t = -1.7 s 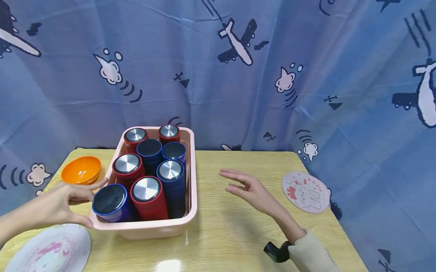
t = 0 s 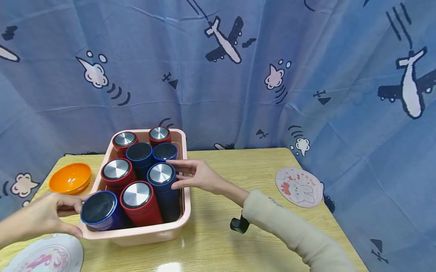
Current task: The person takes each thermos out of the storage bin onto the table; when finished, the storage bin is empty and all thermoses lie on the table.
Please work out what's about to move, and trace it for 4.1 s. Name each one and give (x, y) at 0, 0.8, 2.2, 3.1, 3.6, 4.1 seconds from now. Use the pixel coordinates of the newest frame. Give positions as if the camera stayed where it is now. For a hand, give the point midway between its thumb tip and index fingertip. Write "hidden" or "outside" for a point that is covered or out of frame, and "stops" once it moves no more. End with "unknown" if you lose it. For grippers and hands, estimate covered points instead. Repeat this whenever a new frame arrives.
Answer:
matte navy thermos with silver lid: (166, 191) (167, 192) (168, 193) (168, 189) (170, 182) (166, 177)
left hand: (88, 226) (89, 226) (88, 225) (88, 224) (95, 220) (91, 225)
right hand: (179, 173) (177, 175) (178, 176) (179, 169) (182, 158) (178, 152)

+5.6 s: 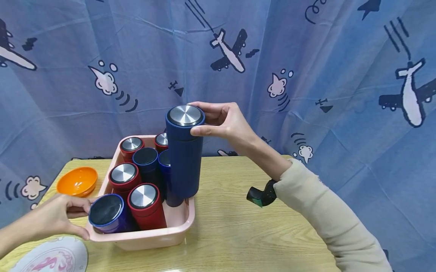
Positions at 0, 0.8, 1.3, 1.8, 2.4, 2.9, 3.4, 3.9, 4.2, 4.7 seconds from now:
matte navy thermos with silver lid: (185, 153) (225, 160) (232, 173) (226, 174) (214, 165) (207, 157) (205, 149) stops
right hand: (198, 118) (243, 132) (249, 148) (244, 152) (230, 144) (224, 137) (221, 132) (220, 133) (222, 133) (232, 128)

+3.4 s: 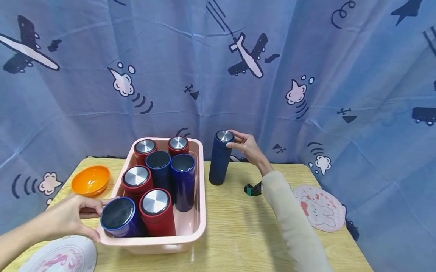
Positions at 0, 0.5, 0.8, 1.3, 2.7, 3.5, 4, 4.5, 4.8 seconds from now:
right hand: (234, 138) (234, 138) (236, 139) (247, 134) (243, 160) (213, 168) (203, 162) (195, 161) (193, 162)

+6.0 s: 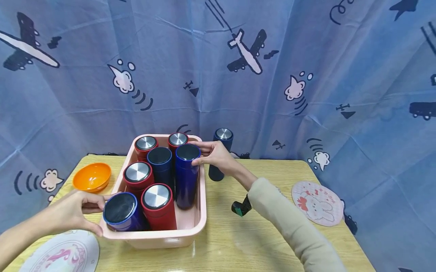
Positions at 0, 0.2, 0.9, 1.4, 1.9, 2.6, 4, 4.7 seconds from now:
glossy blue thermos with black lid: (187, 176) (187, 174) (187, 169) (187, 163) (185, 159) (188, 147) (238, 144) (263, 151)
right hand: (197, 152) (198, 150) (198, 144) (197, 137) (194, 131) (200, 115) (256, 114) (282, 127)

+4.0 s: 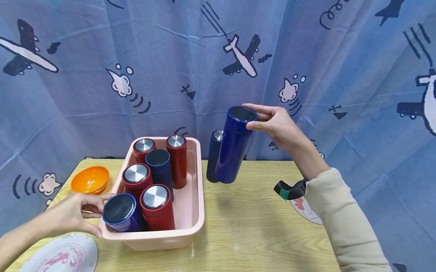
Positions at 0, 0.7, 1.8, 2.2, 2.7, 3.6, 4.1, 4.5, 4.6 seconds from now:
glossy blue thermos with black lid: (234, 144) (258, 150) (259, 165) (252, 164) (246, 158) (242, 155) stops
right hand: (251, 115) (276, 127) (276, 147) (268, 145) (262, 140) (257, 138) (257, 139) (261, 140) (264, 140)

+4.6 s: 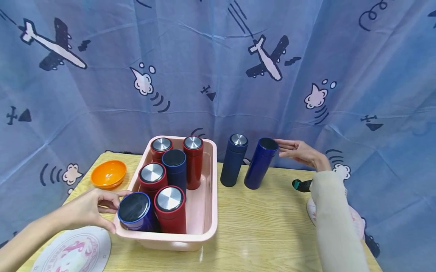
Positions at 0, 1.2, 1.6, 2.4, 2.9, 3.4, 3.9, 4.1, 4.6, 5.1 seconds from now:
right hand: (285, 147) (294, 169) (285, 177) (253, 194) (230, 202) (205, 205) (192, 198) (188, 198) (184, 198) (180, 199)

